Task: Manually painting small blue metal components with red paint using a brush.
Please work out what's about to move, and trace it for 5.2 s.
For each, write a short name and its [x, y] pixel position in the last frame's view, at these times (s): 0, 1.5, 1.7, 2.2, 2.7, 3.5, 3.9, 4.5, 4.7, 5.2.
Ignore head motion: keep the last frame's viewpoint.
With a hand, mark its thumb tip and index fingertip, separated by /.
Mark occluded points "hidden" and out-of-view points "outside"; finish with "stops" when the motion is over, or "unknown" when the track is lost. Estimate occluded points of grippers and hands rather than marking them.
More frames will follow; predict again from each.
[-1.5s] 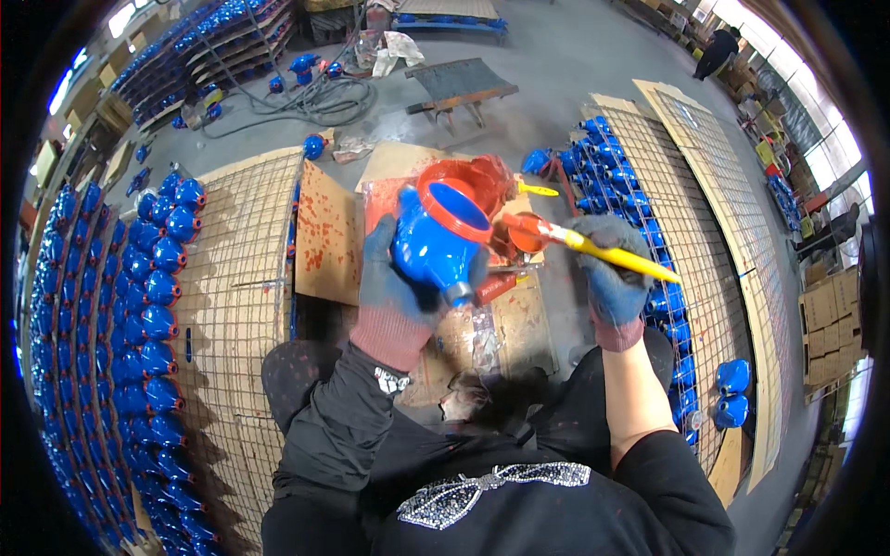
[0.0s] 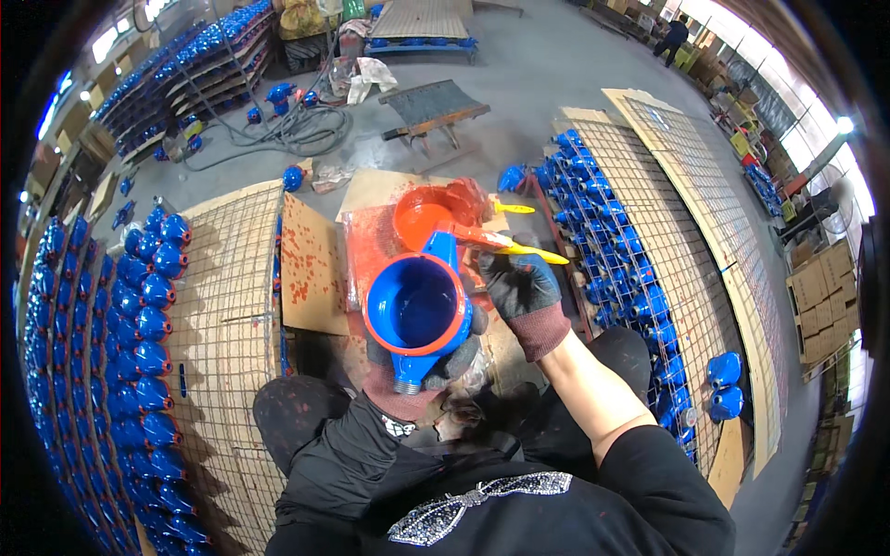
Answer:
yellow-handled paintbrush: [503, 246] [521, 240] [507, 252] [518, 265] [510, 265] [513, 250] [504, 238] [482, 339] [454, 373] [487, 323]
blue metal valve housing: [417, 306] [435, 291] [451, 300] [455, 298] [451, 295] [430, 306] [430, 301] [389, 271] [376, 274] [269, 339]
left hand: [365, 293]/[455, 285] [451, 320]/[415, 265] [454, 325]/[433, 271] [459, 324]/[435, 272] [461, 320]/[434, 271] [378, 275]/[456, 271] [381, 275]/[462, 279] [352, 257]/[395, 239] [338, 262]/[384, 237] [227, 325]/[271, 280]
right hand: [516, 260]/[517, 237] [517, 254]/[521, 225] [501, 263]/[501, 250] [518, 276]/[514, 260] [508, 276]/[507, 260] [525, 264]/[526, 246] [513, 252]/[503, 233] [481, 350]/[481, 345] [469, 394]/[447, 387] [478, 322]/[468, 314]

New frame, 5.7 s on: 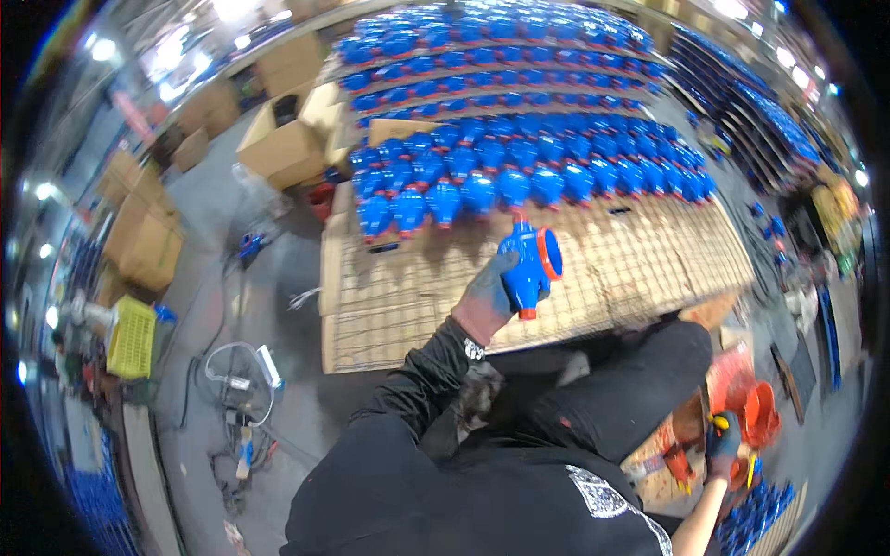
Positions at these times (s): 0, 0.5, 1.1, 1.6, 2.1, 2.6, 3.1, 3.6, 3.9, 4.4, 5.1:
yellow-handled paintbrush: [720, 423] [714, 411] [717, 423] [717, 436] [717, 437] [745, 462] outside outside hidden [793, 512] [771, 414]
blue metal valve housing: [528, 264] [384, 288] [333, 231] [348, 217] [340, 221] hidden hidden hidden hidden hidden hidden
blue metal valve housing: outside outside outside outside outside outside outside outside hidden [760, 500] [803, 335]
left hand: [514, 251]/[531, 238] [375, 281]/[390, 265] [352, 240]/[322, 224] [361, 231]/[336, 206] [391, 194]/[382, 176] [672, 332]/[685, 316] [754, 399]/[763, 397] [764, 454]/[768, 452] [763, 453]/[765, 449] [775, 437]/[757, 480] [794, 293]/[799, 321]
right hand: [713, 426]/[716, 420] [701, 421]/[707, 413] [706, 433]/[710, 422] [705, 447]/[710, 435] [708, 445]/[714, 437] [737, 461]/[745, 451] outside outside outside [785, 501]/[794, 497] [763, 413]/[768, 411]

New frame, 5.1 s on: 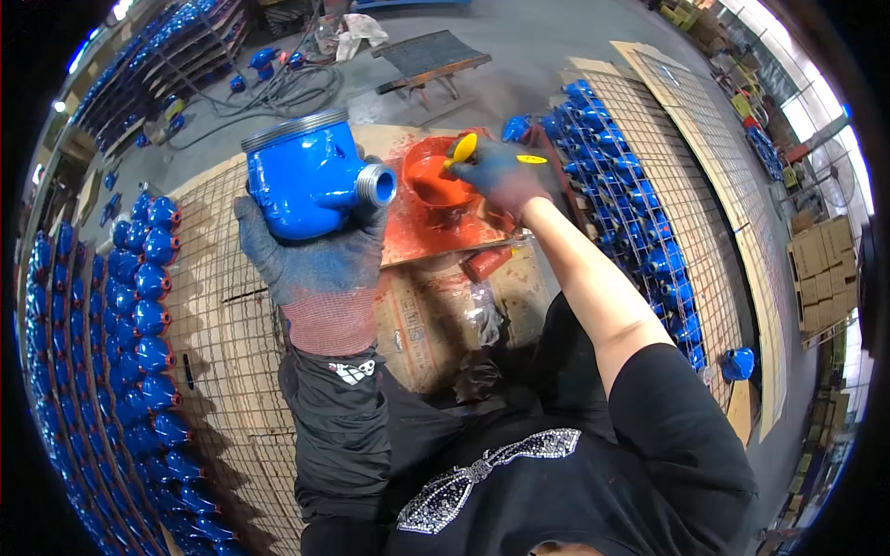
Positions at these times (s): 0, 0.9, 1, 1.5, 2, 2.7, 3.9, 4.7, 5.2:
yellow-handled paintbrush: [459, 154] [572, 160] [589, 166] [588, 182] [566, 193] [541, 166] [587, 207] [575, 189] [558, 189]
blue metal valve housing: [309, 178] [472, 214] [491, 221] [480, 204] [441, 219] [471, 222] [465, 206] [436, 215] [481, 232]
left hand: [226, 206]/[299, 148] [476, 250]/[431, 191] [483, 260]/[461, 197] [482, 238]/[450, 178] [369, 212]/[437, 202] [472, 230]/[435, 197] [484, 223]/[446, 192] [372, 199]/[437, 191] [478, 263]/[452, 208]
right hand: [452, 172]/[453, 158] [555, 176]/[564, 142] [567, 183]/[574, 145] [566, 195]/[576, 169] [567, 214]/[578, 189] [531, 177]/[533, 158] [571, 213]/[578, 193] [568, 207]/[586, 184] [541, 202]/[542, 184]

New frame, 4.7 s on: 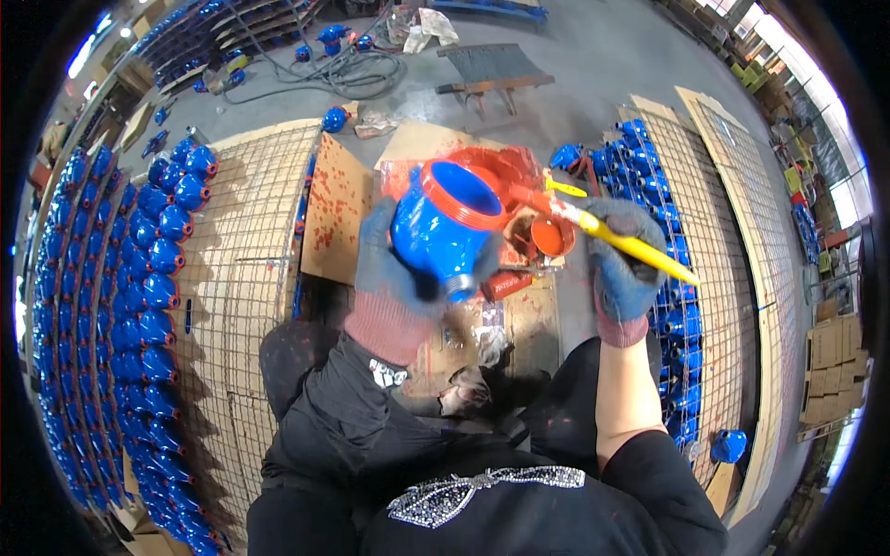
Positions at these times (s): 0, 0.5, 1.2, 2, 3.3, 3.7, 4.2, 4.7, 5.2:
yellow-handled paintbrush: [598, 229] [583, 225] [588, 216] hidden [577, 233] [590, 225] [567, 214] [606, 223] [576, 281]
blue metal valve housing: [448, 225] [492, 253] [488, 276] [399, 203] [496, 253] [506, 275] [491, 281] [494, 247] [476, 223]
left hand: [391, 196]/[460, 202] [487, 283]/[472, 222] [429, 229]/[493, 239] [329, 174]/[396, 154] [497, 279]/[479, 221] [489, 246]/[504, 235] [436, 240]/[482, 241] [502, 286]/[466, 202] [492, 250]/[437, 190]
right hand: [587, 246]/[610, 227] [562, 236]/[567, 217] [600, 232]/[597, 210] [474, 190]/[472, 177] [563, 242]/[567, 229] [599, 239]/[596, 216] [571, 226]/[568, 210] [587, 230]/[597, 204] [563, 285]/[570, 263]

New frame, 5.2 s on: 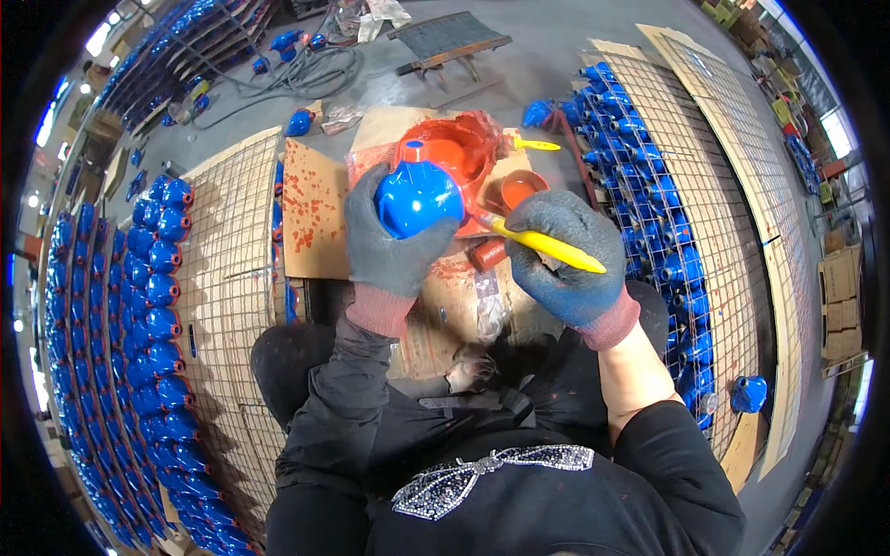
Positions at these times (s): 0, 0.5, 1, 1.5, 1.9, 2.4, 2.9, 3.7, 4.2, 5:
yellow-handled paintbrush: [531, 239] [503, 294] [427, 399] [437, 290] [402, 295] [416, 274] [416, 278] [751, 341] [755, 365] [788, 371]
blue metal valve housing: [419, 197] [366, 229] [306, 270] [183, 478] [264, 548] outside outside hidden hidden hidden
blue metal valve housing: [748, 395] [748, 395] [748, 395] [748, 395] [748, 395] [748, 395] [748, 395] [748, 395] [748, 395] [744, 371]
left hand: [448, 221]/[382, 172] [323, 194]/[367, 180] [277, 225]/[322, 201] [167, 409]/[179, 355] [254, 538]/[244, 517] [284, 555]/outside [223, 538]/[215, 532] unknown
right hand: [520, 245]/[519, 221] [506, 291]/[497, 285] [442, 411]/[407, 407] [438, 294]/[421, 289] [411, 299]/[395, 298] [428, 280]/[411, 275] [424, 291]/[410, 283] [735, 347]/[744, 329] [735, 365]/[747, 359] [756, 376]/[782, 353]

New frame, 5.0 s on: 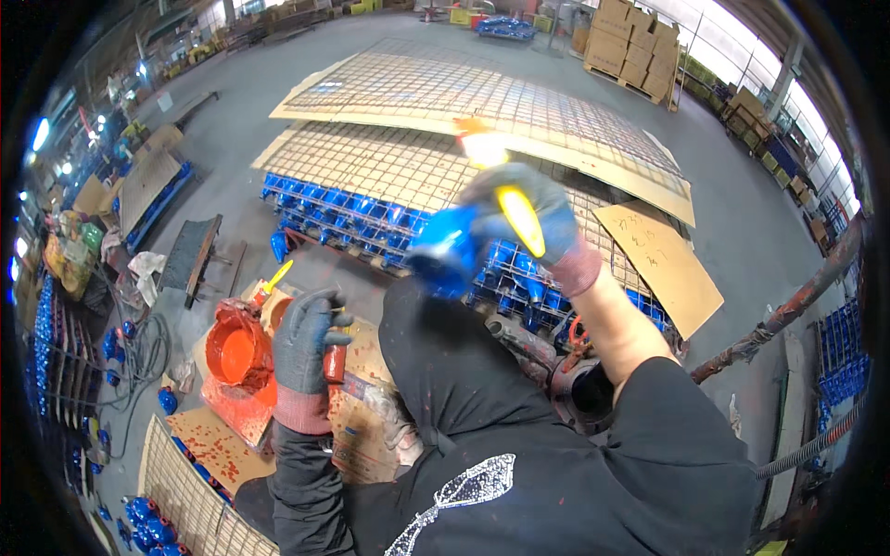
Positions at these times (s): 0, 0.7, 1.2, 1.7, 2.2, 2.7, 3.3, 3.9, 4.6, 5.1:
yellow-handled paintbrush: [503, 188] [259, 336] [228, 344] [239, 338] [230, 306] [240, 314] [254, 321] [248, 304] [248, 345] [245, 368]
blue metal valve housing: [452, 250] [172, 400] [139, 444] [166, 423] [233, 386] [218, 380] [211, 407] [253, 394] [228, 393] [213, 415]
left hand: [320, 297]/[330, 289] [149, 448]/[166, 379] [133, 480]/[136, 437] [152, 443]/[166, 414] [272, 395]/[213, 380] [253, 380]/[199, 375] [190, 417]/[224, 374] [292, 407]/[227, 388] [269, 394]/[208, 382] [186, 428]/[211, 390]
right hand: [480, 232]/[478, 191] [258, 338]/[239, 333] [234, 354]/[229, 350] [244, 349]/[237, 344] [231, 324]/[218, 296] [242, 329]/[228, 307] [266, 332]/[256, 309] [250, 320]/[242, 297] [250, 355]/[229, 346] [255, 373]/[234, 369]

